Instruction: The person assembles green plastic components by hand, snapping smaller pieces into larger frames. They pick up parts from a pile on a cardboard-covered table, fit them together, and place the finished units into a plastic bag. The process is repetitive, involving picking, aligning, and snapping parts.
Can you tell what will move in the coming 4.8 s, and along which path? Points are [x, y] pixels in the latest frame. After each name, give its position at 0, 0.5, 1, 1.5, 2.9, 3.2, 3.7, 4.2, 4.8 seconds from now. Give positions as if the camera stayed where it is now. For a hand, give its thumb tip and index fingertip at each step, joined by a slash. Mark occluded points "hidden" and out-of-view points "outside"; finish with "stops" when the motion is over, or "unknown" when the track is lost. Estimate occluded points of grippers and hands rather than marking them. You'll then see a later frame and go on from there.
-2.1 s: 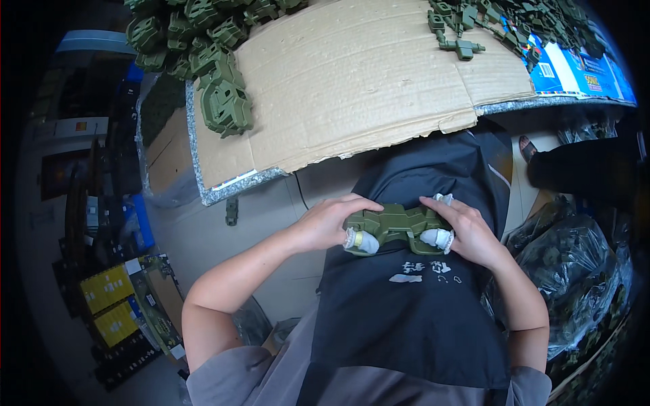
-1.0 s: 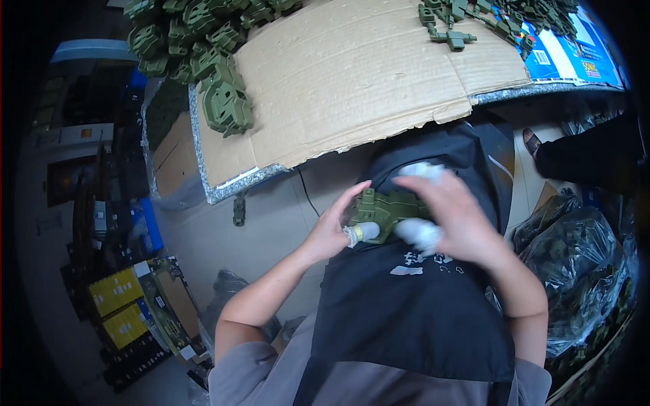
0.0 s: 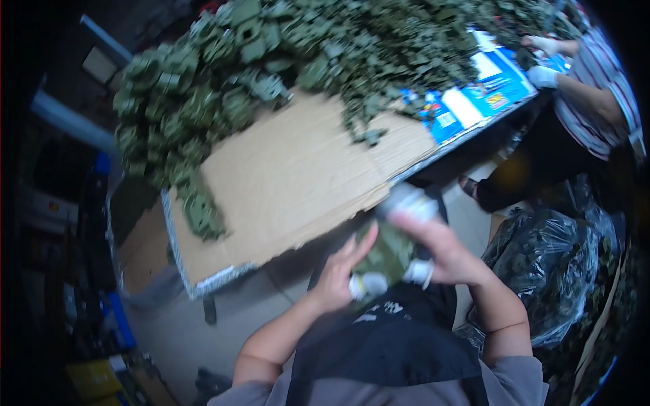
green plastic toy vehicle body: [386, 259] [378, 246] [526, 89] [460, 38] hidden hidden hidden hidden hidden
green plastic half shell: [201, 211] [201, 211] [201, 211] [197, 209] [274, 198] [264, 257] [344, 275] [351, 287] [351, 286]
green plastic half shell with white sticker: [196, 197] [196, 197] [196, 196] [196, 195] [276, 178] [300, 167] [307, 169] stops
small green plastic peg piece: [371, 136] [371, 136] [371, 136] [371, 136] [371, 136] [371, 136] [380, 153] [382, 262] [381, 258]
left hand: [383, 282]/[375, 224] [340, 291]/[316, 224] [255, 207]/[188, 176] [208, 219]/[177, 202] [286, 226]/[252, 191] [245, 258]/[286, 259] [343, 265]/[358, 249] [363, 280]/[372, 261] [362, 278]/[370, 263]
right hand: [399, 272]/[389, 218] [427, 270]/[428, 212] [536, 113]/[544, 103] [479, 76]/[481, 63] [316, 218]/[294, 160] [318, 183]/[306, 144] [394, 175]/[392, 162] [397, 276]/[386, 265] [397, 275]/[380, 265]

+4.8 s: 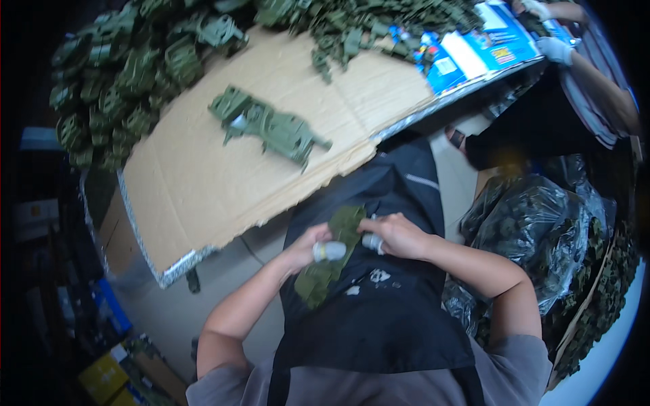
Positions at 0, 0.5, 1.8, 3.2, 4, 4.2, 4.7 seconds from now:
green plastic half shell: [330, 256] [347, 244] [349, 250] [266, 252] [338, 265] stops
green plastic half shell with white sticker: [268, 125] [268, 125] [268, 125] [268, 233] [339, 256] stops
small green plastic peg piece: [364, 223] [367, 204] [369, 209] [225, 191] hidden hidden hidden
small green plastic insert: hidden [407, 49] [359, 272] hidden hidden hidden hidden
left hand: [342, 247]/[350, 227] [339, 225]/[354, 213] [346, 230]/[350, 220] [265, 247]/[260, 196] [333, 271]/[357, 238] [334, 268]/[357, 233] [334, 266]/[363, 236]
right hand: [382, 243]/[362, 231] [412, 61]/[401, 51] [381, 281]/[367, 276] [336, 277]/[316, 213] [384, 268]/[363, 239] [377, 265]/[365, 233] [376, 264]/[364, 238]

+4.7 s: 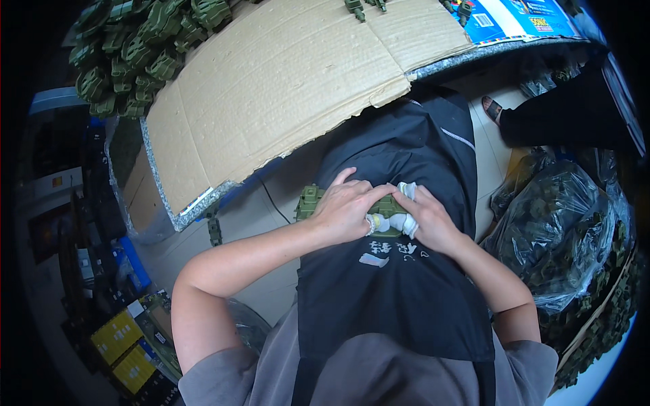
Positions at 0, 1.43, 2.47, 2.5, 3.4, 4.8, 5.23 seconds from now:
green plastic half shell: [364, 212] [365, 205] [391, 178] [398, 179] hidden hidden hidden
green plastic half shell with white sticker: [364, 205] [367, 195] [404, 159] [408, 162] [570, 21] hidden hidden
green plastic half shell: hidden hidden hidden hidden hidden [227, 151] [317, 180]
green plastic half shell with white sticker: hidden hidden hidden hidden hidden [368, 2] [304, 67]
left hand: [359, 217]/[392, 188] [331, 233]/[322, 175] [389, 208]/[365, 126] [395, 202]/[381, 126] [325, 36]/outside [243, 201]/[253, 129] [293, 197]/[328, 140]
right hand: [403, 220]/[393, 190] [409, 204]/[396, 160] [416, 179]/[428, 105] [419, 176]/[439, 104] unknown

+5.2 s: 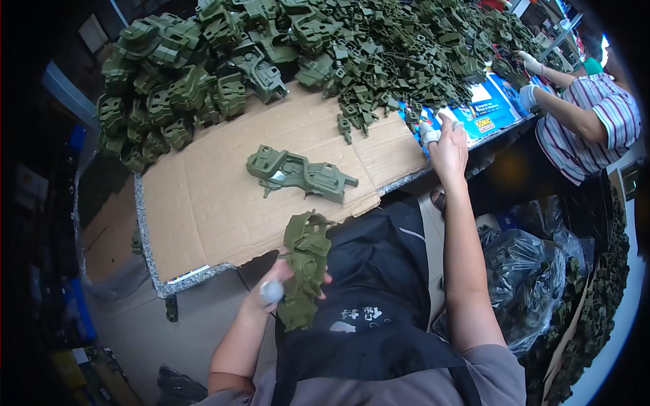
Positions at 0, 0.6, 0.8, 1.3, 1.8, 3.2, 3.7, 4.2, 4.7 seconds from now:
green plastic half shell: [304, 269] [320, 293] [323, 296] [324, 300] [329, 295] [340, 292] [339, 292] [252, 252] [266, 259]
green plastic half shell with white sticker: [301, 174] [301, 174] [301, 174] [301, 174] [301, 174] [301, 174] [301, 174] [301, 159] [261, 246]
small green plastic peg piece: hidden [358, 268] [354, 277] [354, 278] [358, 270] [355, 255] [360, 257] [242, 202] hidden
small green plastic insert: hidden hidden hidden hidden hidden [355, 313] [347, 312] [295, 263] hidden
left hand: [288, 280]/[310, 237] [327, 276]/[336, 266] [337, 284]/[344, 267] [342, 292]/[349, 272] [340, 296]/[349, 273] [341, 272]/[343, 263] [345, 275]/[344, 267] [241, 255]/[256, 234] [266, 260]/[256, 235]
right hand: [417, 130]/[430, 115] [380, 274]/[371, 266] [366, 289]/[360, 277] [369, 291]/[359, 279] [373, 287]/[356, 271] [380, 316]/[366, 313] [370, 317]/[354, 313] [322, 207]/[323, 163] [332, 279]/[325, 229]

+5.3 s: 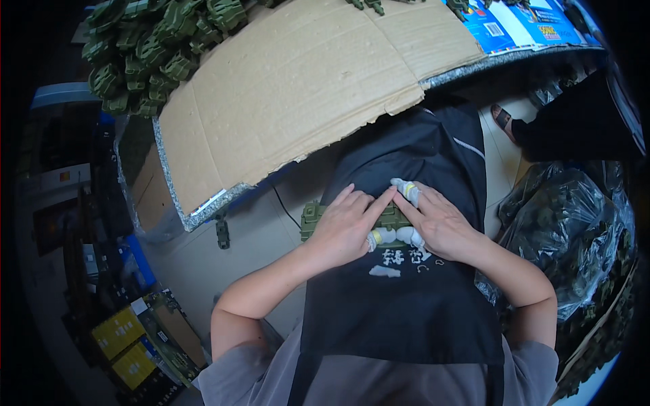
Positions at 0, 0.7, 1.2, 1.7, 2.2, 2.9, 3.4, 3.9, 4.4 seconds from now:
green plastic half shell: [366, 223] [362, 225] [358, 218] [370, 213] [365, 219] [432, 217] [487, 93] [552, 4] [556, 3]
green plastic half shell with white sticker: [366, 215] [362, 217] [359, 212] [371, 201] [364, 209] [436, 203] [483, 82] outside [557, 1]
left hand: [372, 233]/[393, 187] [361, 227]/[393, 191] [359, 223]/[390, 182] [347, 236]/[334, 184] [356, 231]/[354, 190] [396, 230]/[415, 169] [411, 140]/[353, 23] outside outside
right hand: [419, 222]/[398, 188] [408, 223]/[389, 194] [404, 223]/[390, 190] [406, 214]/[396, 161] [387, 211]/[349, 180] [446, 219]/[436, 152] [525, 148]/[541, 96] [547, 28]/[555, 6] outside

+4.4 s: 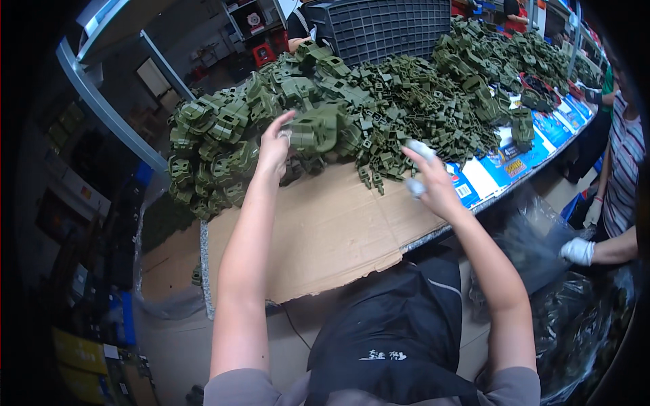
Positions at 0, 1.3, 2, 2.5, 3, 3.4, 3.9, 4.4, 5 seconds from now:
green plastic half shell with white sticker: [321, 130] [345, 246] [344, 225] stops
green plastic half shell: hidden [240, 285] [336, 319] [362, 333] [362, 339] [370, 315] [363, 325] [375, 328] [375, 331]
small green plastic peg piece: hidden hidden [440, 172] [389, 318] [391, 322] [395, 288] [385, 297] [398, 301] [398, 302]
small green plastic insert: hidden hidden hidden hidden hidden hidden [431, 201] [381, 350] [378, 351]
left hand: [288, 136]/[287, 111] [259, 284]/[246, 253] [329, 308]/[353, 301] [373, 326]/[382, 311] [376, 341]/[385, 320] [374, 306]/[378, 290] [357, 310]/[374, 313] [375, 313]/[382, 303] [374, 312]/[383, 303]
right hand: [413, 181]/[405, 149] [367, 296]/[373, 217] [440, 183]/[442, 175] [401, 330]/[395, 318] [402, 332]/[392, 324] [419, 267]/[412, 250] [443, 211]/[442, 201] [399, 360]/[386, 351] [395, 358]/[388, 353]

